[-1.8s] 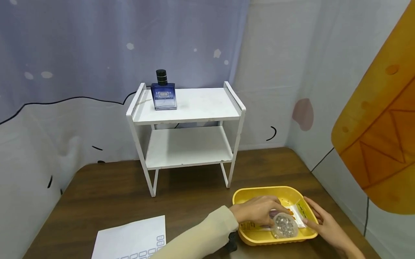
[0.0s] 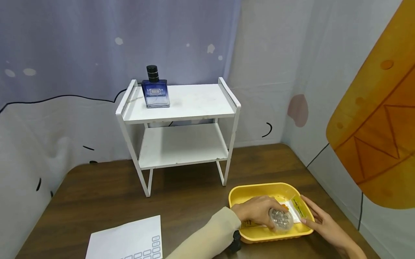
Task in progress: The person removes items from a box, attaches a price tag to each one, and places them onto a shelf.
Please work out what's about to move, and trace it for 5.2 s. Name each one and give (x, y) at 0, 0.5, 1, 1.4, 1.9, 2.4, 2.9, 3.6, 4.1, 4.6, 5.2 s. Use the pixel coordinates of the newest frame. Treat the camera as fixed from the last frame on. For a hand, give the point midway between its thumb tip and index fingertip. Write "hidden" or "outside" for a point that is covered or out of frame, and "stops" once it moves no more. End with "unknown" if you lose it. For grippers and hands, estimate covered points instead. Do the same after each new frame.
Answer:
small clear round container of metal pins: (281, 219) (282, 220) (283, 221) (281, 218) (276, 206) (241, 196) (207, 215) (196, 221) stops
left hand: (279, 220) (281, 221) (282, 223) (280, 219) (276, 207) (241, 197) (208, 215) (198, 222) (196, 222) (180, 213) (149, 223)
right hand: (297, 205) (297, 204) (297, 204) (297, 204) (296, 204) (296, 205) (296, 205) (296, 204) (296, 205) (296, 204) (299, 191)

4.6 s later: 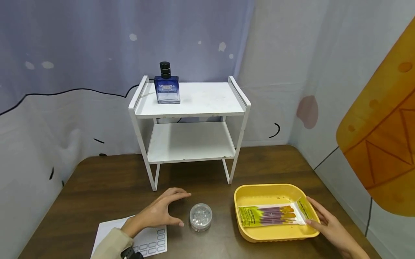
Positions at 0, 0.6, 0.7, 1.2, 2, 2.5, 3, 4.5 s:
white sheet of blue-bordered labels: (132, 235) (132, 235) (132, 235) (131, 238) (145, 233) (169, 231) (175, 231) (190, 214)
small price tag sticker: (161, 232) (161, 232) (161, 232) (160, 232) (174, 225) (195, 227) (201, 228) (202, 213)
left hand: (185, 208) (156, 217) (155, 218) (154, 219) (164, 203) (185, 201) (191, 201) (195, 215)
right hand: (302, 206) (306, 193) (305, 191) (296, 182) (236, 196) (202, 219) (198, 224) (203, 212)

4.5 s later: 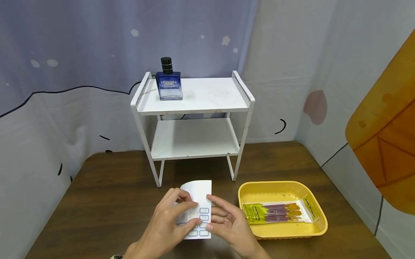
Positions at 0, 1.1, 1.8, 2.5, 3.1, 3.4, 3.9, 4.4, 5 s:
white sheet of blue-bordered labels: (191, 212) (192, 214) (192, 211) (191, 215) (181, 219) (186, 220) (182, 220) (167, 232) (143, 237)
small price tag sticker: (204, 210) (205, 212) (204, 209) (203, 212) (203, 215) (202, 217) (197, 216) (162, 191) (155, 186)
left hand: (198, 213) (200, 210) (199, 209) (199, 213) (197, 217) (197, 217) (191, 216) (158, 193) (152, 186)
right hand: (205, 209) (206, 211) (205, 209) (205, 210) (203, 210) (203, 210) (201, 215) (186, 228) (170, 233)

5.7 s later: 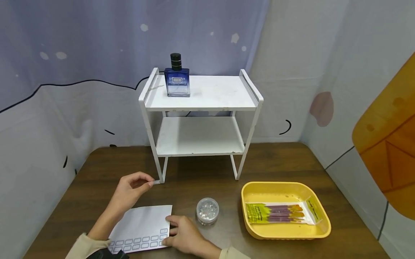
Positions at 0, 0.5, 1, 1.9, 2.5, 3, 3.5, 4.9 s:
small price tag sticker: (156, 182) (159, 183) (160, 184) (175, 197) (181, 201) (193, 209) (199, 210) (201, 210)
left hand: (152, 181) (155, 182) (156, 183) (172, 194) (178, 199) (188, 207) (195, 208) (197, 207)
right hand: (163, 228) (165, 230) (188, 211) (202, 211) (200, 206) (206, 202) stops

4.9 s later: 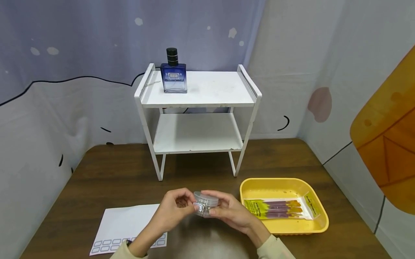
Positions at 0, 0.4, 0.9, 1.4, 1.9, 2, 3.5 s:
small clear round container of metal pins: (206, 204) (207, 206) (208, 207) (210, 205) (214, 192) (216, 184) (206, 85)
small price tag sticker: (200, 207) (202, 211) (204, 211) (208, 207) (214, 194) (216, 188) (199, 90)
left hand: (195, 205) (198, 208) (199, 209) (187, 194) (146, 144) (141, 132) (146, 107)
right hand: (203, 201) (203, 205) (203, 206) (208, 202) (212, 188) (213, 181) (202, 86)

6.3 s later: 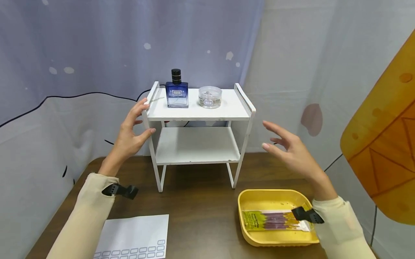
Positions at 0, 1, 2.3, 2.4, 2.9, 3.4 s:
left hand: (150, 119) (149, 125) (264, 203) (267, 205) (269, 211) (268, 214)
right hand: (260, 133) (299, 206) (306, 211) stops

